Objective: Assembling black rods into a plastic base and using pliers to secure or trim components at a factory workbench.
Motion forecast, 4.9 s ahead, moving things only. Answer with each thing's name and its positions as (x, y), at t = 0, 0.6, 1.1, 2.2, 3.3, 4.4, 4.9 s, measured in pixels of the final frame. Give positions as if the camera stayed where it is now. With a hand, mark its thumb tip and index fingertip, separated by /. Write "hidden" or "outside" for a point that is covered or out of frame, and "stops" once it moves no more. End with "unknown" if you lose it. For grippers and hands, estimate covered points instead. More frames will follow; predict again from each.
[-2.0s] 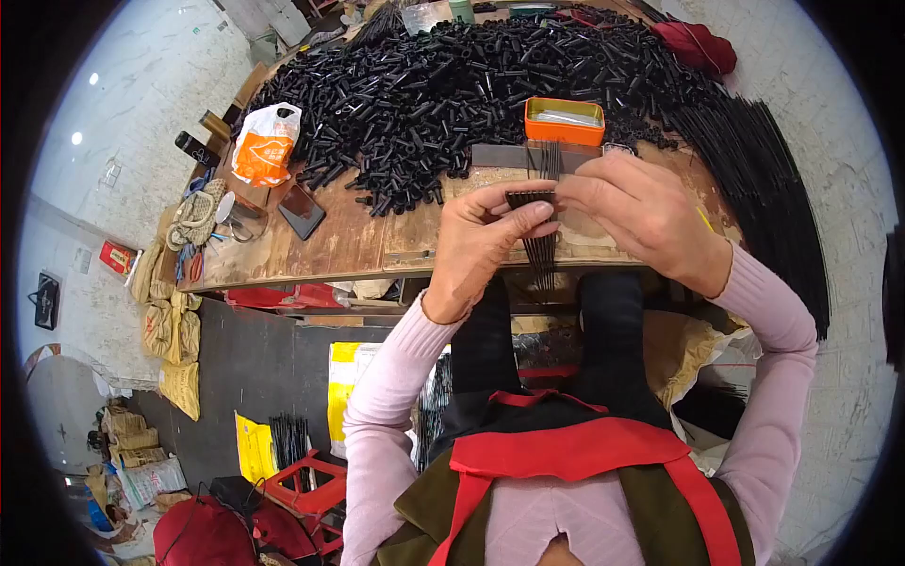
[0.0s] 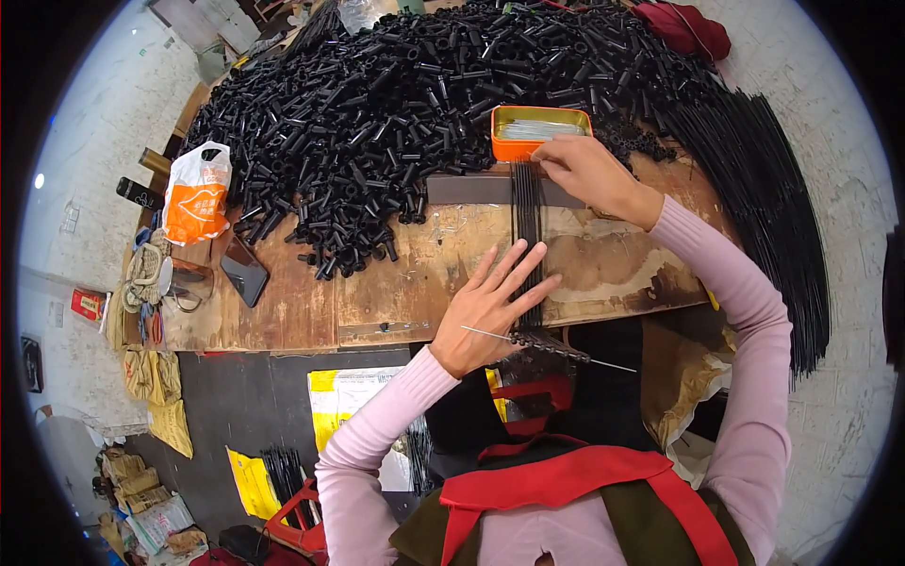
bundle of black umbrella ribs: (529, 269) (526, 269) (528, 269) (527, 326) (523, 335) (522, 330) (552, 206)
thin silver wire: (549, 348) (547, 352) (555, 349) hidden (496, 502) (529, 484) hidden
thin silver wire: hidden hidden hidden (533, 132) (520, 179) (511, 180) hidden
left hand: (545, 332)/(555, 278) (533, 319)/(549, 269) (528, 315)/(550, 270) (506, 332)/(548, 285) (500, 331)/(544, 287) (482, 325)/(510, 265) (540, 208)/(565, 221)
right hand: (547, 167)/(539, 158) (559, 179)/(545, 164) (537, 170)/(535, 159) (549, 130)/(549, 129) (577, 182)/(555, 168) (572, 303)/(522, 232) (609, 261)/(574, 219)

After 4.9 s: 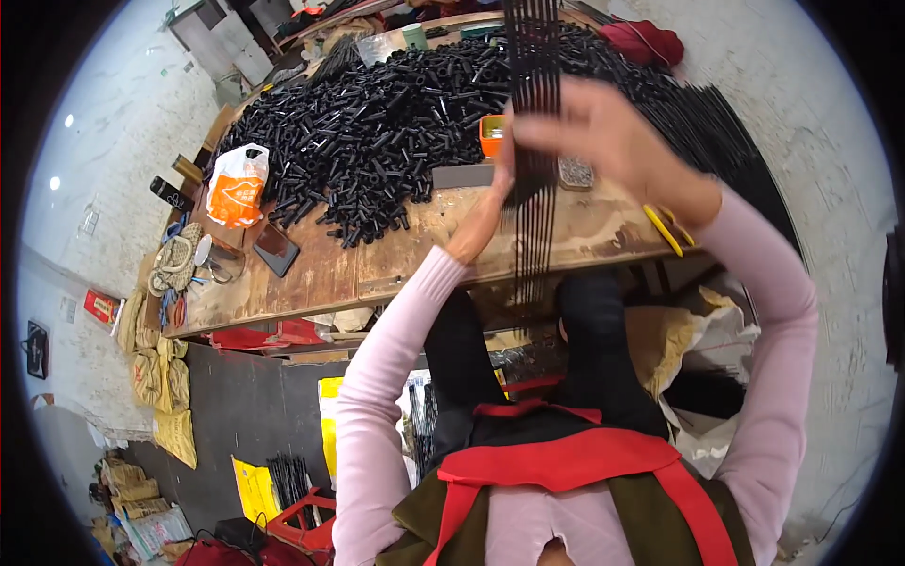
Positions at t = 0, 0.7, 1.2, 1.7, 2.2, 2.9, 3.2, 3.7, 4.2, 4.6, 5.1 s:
bundle of black umbrella ribs: (534, 156) (621, 151) (549, 267) (537, 303) (542, 293) (544, 295) (525, 306) (542, 418) stops
long black plastic runner: hidden hidden hidden hidden hidden hidden (501, 193) (419, 307) (439, 314) (444, 336) (453, 336)
short black plastic hub: hidden hidden hidden hidden hidden hidden hidden (435, 286) (442, 287) (468, 310) (482, 312)
left hand: (533, 176)/(554, 191) (481, 192)/(486, 174) (553, 328)/(558, 302) (514, 373)/(515, 356) (391, 138)/(386, 133) (416, 184)/(426, 172) (524, 202)/(519, 189) (443, 281)/(448, 280) (444, 286)/(449, 281) (464, 314)/(471, 308) (478, 317)/(486, 311)
right hand: (552, 143)/(536, 136) (527, 177)/(518, 162) (545, 254)/(535, 271) (532, 305)/(524, 299) (534, 297)/(527, 294) (538, 297)/(529, 294) (549, 276)/(512, 291) (521, 357)/(514, 358) (516, 359)/(510, 358) (520, 361)/(514, 357) (520, 365)/(515, 363)

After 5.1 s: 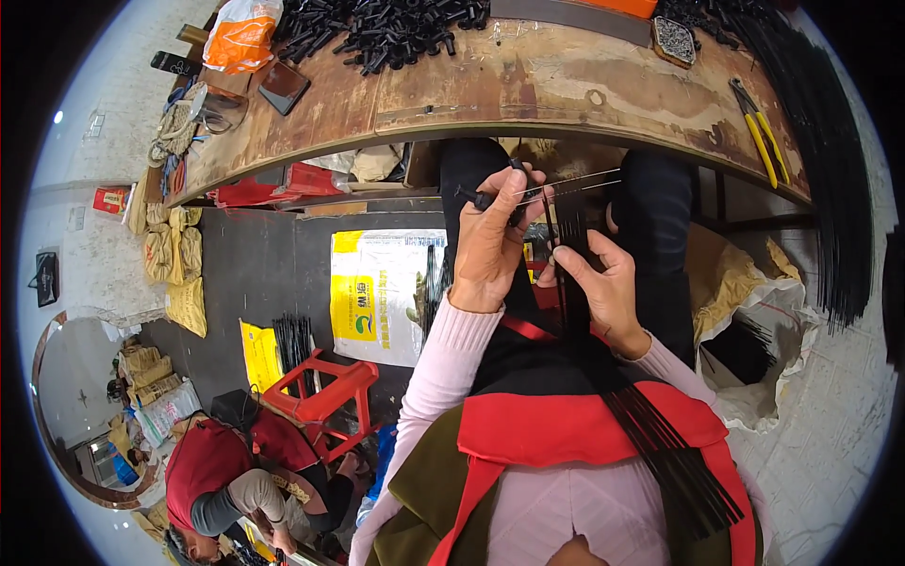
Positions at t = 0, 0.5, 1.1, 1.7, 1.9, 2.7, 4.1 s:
thin silver wire: (568, 180) (566, 180) (563, 182) (552, 185) stops
long black plastic runner: (477, 198) (479, 199) (474, 204) (469, 217) (474, 215) (479, 212) (488, 213)
left hand: (514, 177)/(524, 172) (518, 181)/(524, 176) (517, 187)/(519, 184) (521, 206)/(519, 178) (524, 203)/(522, 175) (520, 193)/(529, 170) (514, 198)/(538, 190)
right hand: (560, 250)/(553, 246) (556, 252)/(548, 245) (551, 254)/(547, 244) (554, 240)/(549, 226) (553, 237)/(549, 224) (555, 230)/(544, 220) (551, 233)/(531, 213)

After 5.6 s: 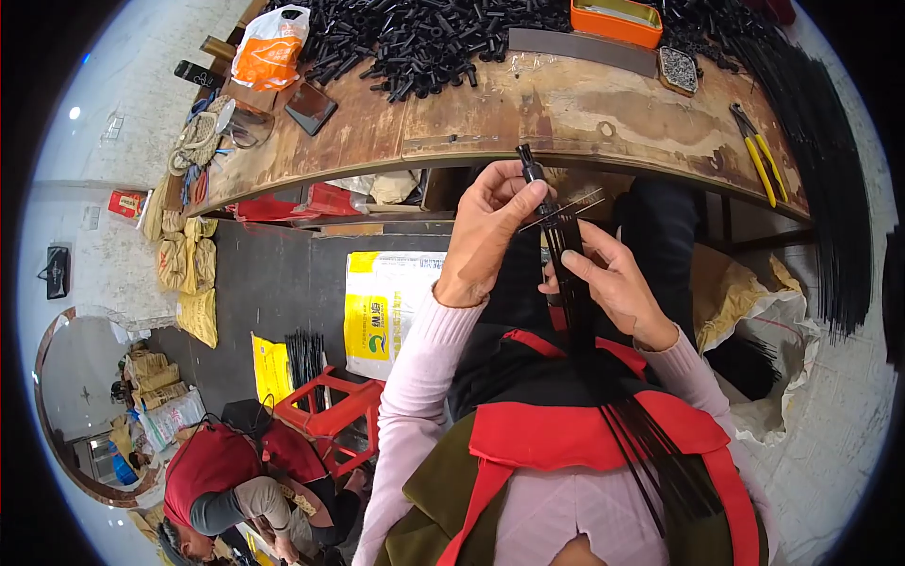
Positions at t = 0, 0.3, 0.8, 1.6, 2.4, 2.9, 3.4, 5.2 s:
bundle of black umbrella ribs: (581, 340) (581, 342) (583, 341) (581, 340) (552, 262) (526, 251) (519, 248) (518, 226)
thin silver wire: (563, 216) (565, 214) (568, 212) (569, 210) (576, 203) (552, 188) (541, 183) hidden
thin silver wire: (560, 209) (562, 206) (564, 204) (567, 205) (574, 198) (549, 183) (538, 178) hidden
long black plastic runner: (533, 171) (534, 167) (539, 174) (531, 179) (516, 168) (504, 156) (495, 159) (522, 138)
left hand: (540, 185)/(536, 169) (539, 184)/(532, 168) (542, 189)/(546, 171) (541, 226)/(522, 203) (528, 227)/(523, 195) (518, 203)/(518, 172) (514, 203)/(516, 174) (560, 203)/(550, 191)
right hand: (566, 255)/(549, 228) (566, 252)/(549, 227) (570, 248)/(551, 225) (566, 251)/(547, 230) (553, 246)/(539, 220) (543, 236)/(532, 220) (537, 228)/(526, 216) (553, 225)/(557, 212)

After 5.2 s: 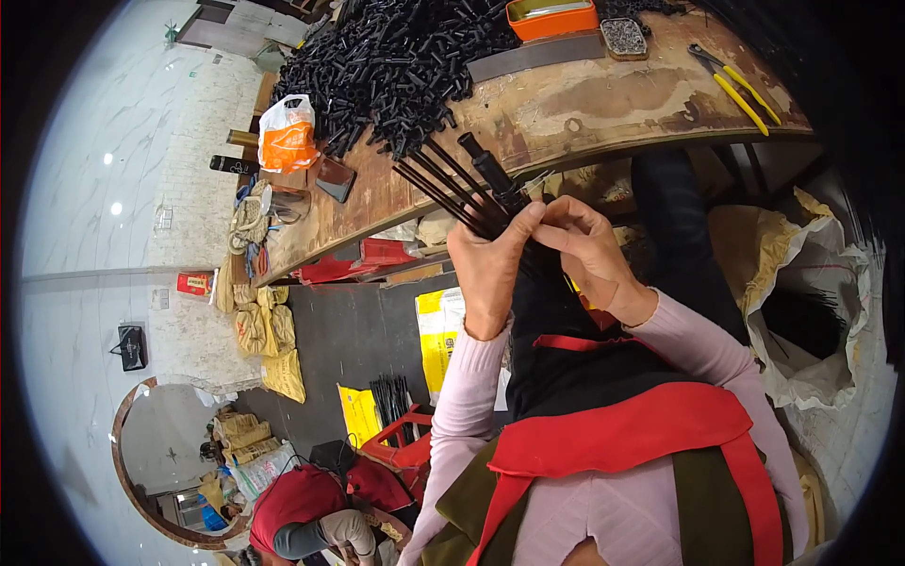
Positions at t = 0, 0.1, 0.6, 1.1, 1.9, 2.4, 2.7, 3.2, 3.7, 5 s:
bundle of black umbrella ribs: (506, 241) (508, 239) (507, 244) (521, 252) (513, 248) (544, 246) (540, 257) (548, 249) (549, 245) (544, 254)
long black plastic runner: (486, 166) (489, 167) (491, 175) (495, 180) (498, 218) (533, 200) (535, 205) (549, 198) (554, 193) (549, 204)
yellow-handled pliers: (734, 86) (734, 86) (734, 86) (734, 86) (710, 67) (633, 244) (623, 247) (643, 243) (649, 250) (639, 263)
left hand: (535, 210)/(526, 203) (537, 210)/(530, 199) (537, 212)/(534, 200) (540, 214)/(534, 205) (541, 247)/(537, 222) (572, 237)/(586, 218) (575, 248)/(589, 225) (584, 240)/(599, 211) (578, 233)/(600, 210) (574, 250)/(588, 256)
right hand: (539, 231)/(541, 219) (545, 224)/(544, 211) (547, 227)/(543, 219) (547, 223)/(521, 223) (714, 88)/(722, 84) (635, 261)/(613, 232) (624, 260)/(607, 230) (659, 271)/(643, 242) (668, 306)/(657, 272) (642, 267)/(660, 308)

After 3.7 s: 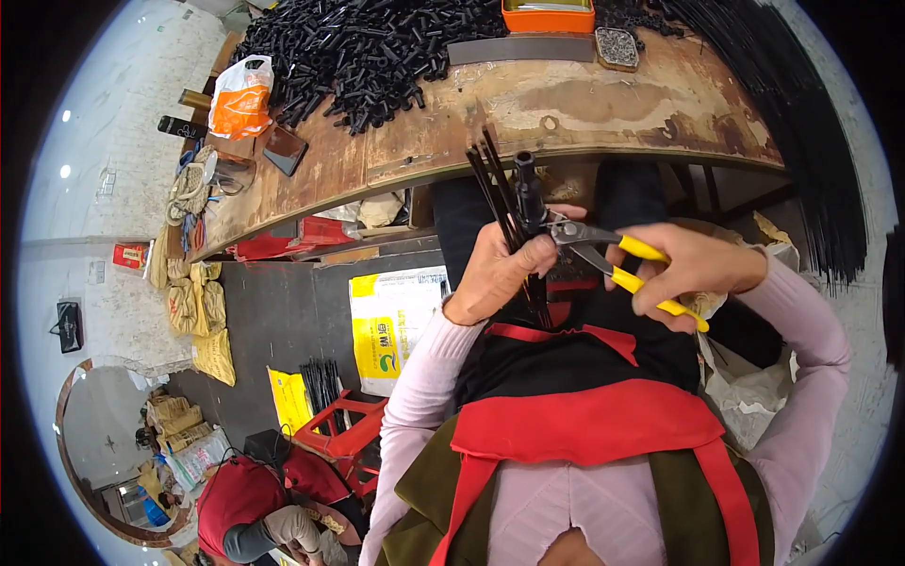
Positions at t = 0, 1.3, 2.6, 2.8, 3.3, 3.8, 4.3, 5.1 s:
bundle of black umbrella ribs: (516, 241) (512, 250) (495, 233) (502, 232) (508, 233) (505, 242) (509, 232) (506, 224)
long black plastic runner: (529, 188) (524, 200) (493, 176) (500, 176) (511, 178) (513, 190) (515, 179) (506, 165)
yellow-handled pliers: (619, 258) (603, 270) (583, 228) (593, 205) (601, 206) (609, 252) (623, 259) (626, 224)
left hand: (552, 233)/(571, 211) (547, 250)/(555, 256) (521, 210)/(526, 209) (531, 216)/(531, 222) (541, 217)/(538, 238) (540, 231)/(539, 235) (539, 226)/(535, 220) (545, 216)/(546, 179)
right hand: (635, 314)/(622, 279) (613, 274)/(622, 315) (605, 250)/(575, 205) (626, 222)/(582, 173) (628, 210)/(591, 159) (618, 294)/(599, 247) (620, 302)/(608, 260) (622, 237)/(616, 199)

